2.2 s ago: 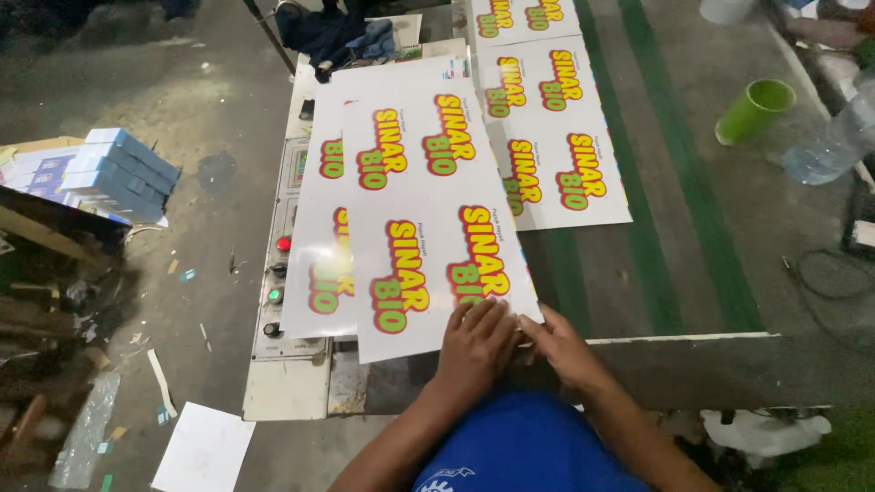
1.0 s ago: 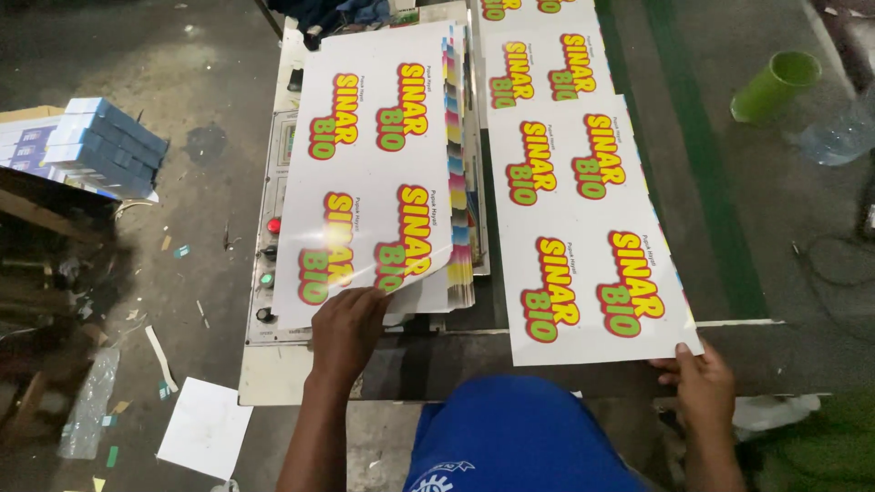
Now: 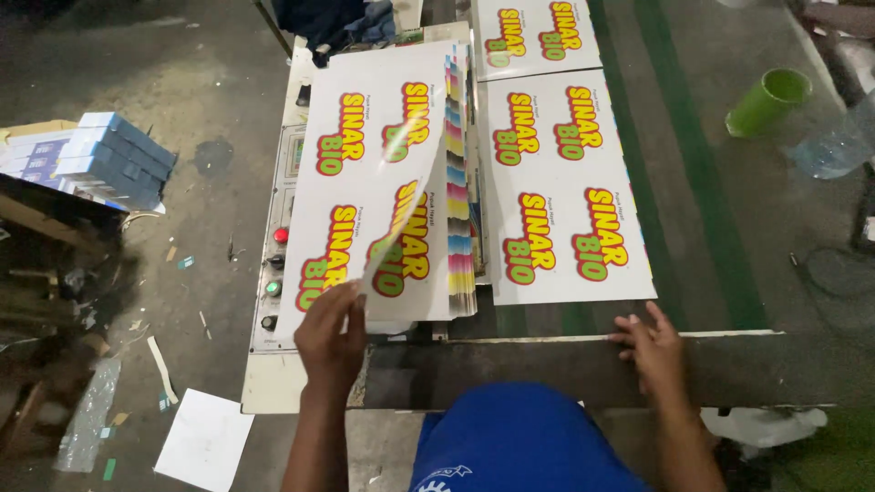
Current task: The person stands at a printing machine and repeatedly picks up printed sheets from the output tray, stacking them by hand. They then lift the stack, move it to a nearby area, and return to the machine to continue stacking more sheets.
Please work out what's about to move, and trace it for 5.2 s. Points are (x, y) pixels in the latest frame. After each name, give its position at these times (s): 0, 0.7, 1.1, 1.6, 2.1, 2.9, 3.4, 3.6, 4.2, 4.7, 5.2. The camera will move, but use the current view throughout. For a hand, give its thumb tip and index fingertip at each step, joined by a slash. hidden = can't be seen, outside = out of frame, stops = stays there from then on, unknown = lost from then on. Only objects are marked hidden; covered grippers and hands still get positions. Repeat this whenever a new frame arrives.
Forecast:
SINAR BIO printed sheet: (366, 175) (452, 229) (519, 223) (590, 234) (585, 247) (544, 81) stops
SINAR BIO printed sheet: hidden (335, 203) (335, 203) (375, 176) (384, 184) (362, 177) (428, 233) (440, 232) (562, 219) (590, 243) (580, 251)
SINAR BIO printed sheet: hidden hidden hidden hidden hidden (326, 207) (326, 207) (326, 207) (326, 207) (382, 179) (383, 179)
left hand: (356, 295)/(352, 286) (511, 346)/(506, 326) (410, 328)/(390, 290) (379, 310)/(379, 299) (389, 316)/(386, 312) (335, 291)/(330, 283) (521, 351)/(520, 330) (530, 366)/(527, 340) (415, 334)/(411, 298) (397, 303)/(391, 298) (400, 305)/(395, 298)
right hand: (631, 318)/(645, 304) (544, 321)/(537, 312) (618, 335)/(611, 334) (674, 361)/(669, 355) (664, 371)/(659, 364) (641, 323)/(646, 311) (545, 342)/(534, 328) (549, 334)/(540, 330) (647, 340)/(639, 336) (670, 366)/(662, 361) (662, 380)/(655, 378)

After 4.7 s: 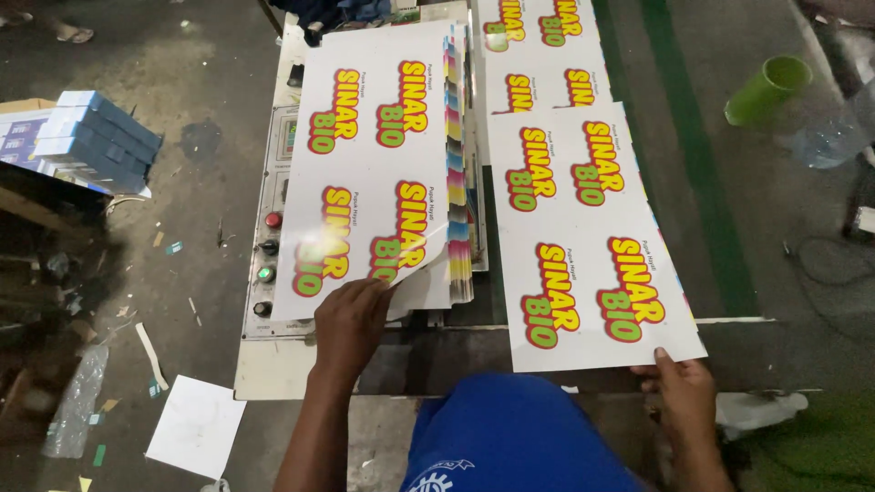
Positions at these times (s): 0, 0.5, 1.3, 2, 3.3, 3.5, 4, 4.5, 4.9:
SINAR BIO printed sheet: (585, 230) (576, 238) (529, 43) stops
SINAR BIO printed sheet: (372, 165) (373, 165) (362, 183) (429, 227) (573, 236) (571, 235) (551, 222) (540, 171) (540, 171)
SINAR BIO printed sheet: hidden hidden hidden (306, 185) (378, 168) (381, 186) (379, 190) (386, 190) (425, 213)
left hand: (389, 293)/(383, 288) (392, 295)/(387, 288) (389, 306)/(385, 296) (500, 345)/(491, 322) (403, 291)/(398, 285) (409, 298)/(403, 294) (411, 305)/(406, 302) (424, 312)/(418, 305) (514, 348)/(509, 333)
right hand: (660, 351)/(652, 346) (652, 364)/(645, 363) (622, 320)/(634, 306) (544, 322)/(536, 325) (659, 363)/(655, 355) (659, 364)/(654, 355) (635, 336)/(631, 327) (611, 323)/(611, 309) (528, 340)/(519, 330)

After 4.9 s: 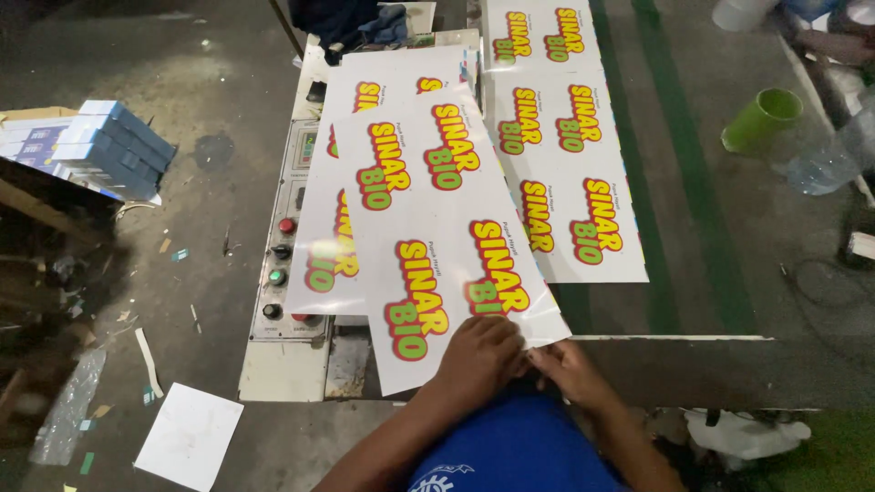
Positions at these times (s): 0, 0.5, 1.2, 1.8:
SINAR BIO printed sheet: (440, 225) (508, 220) (587, 239) (584, 243)
SINAR BIO printed sheet: (331, 198) (331, 198) (331, 198) (401, 162)
left hand: (523, 359)/(519, 344) (459, 316)/(457, 301) (386, 292)/(376, 278) (401, 302)/(401, 295)
right hand: (534, 355)/(525, 345) (598, 343)/(592, 335) (659, 365)/(657, 355) (657, 368)/(654, 361)

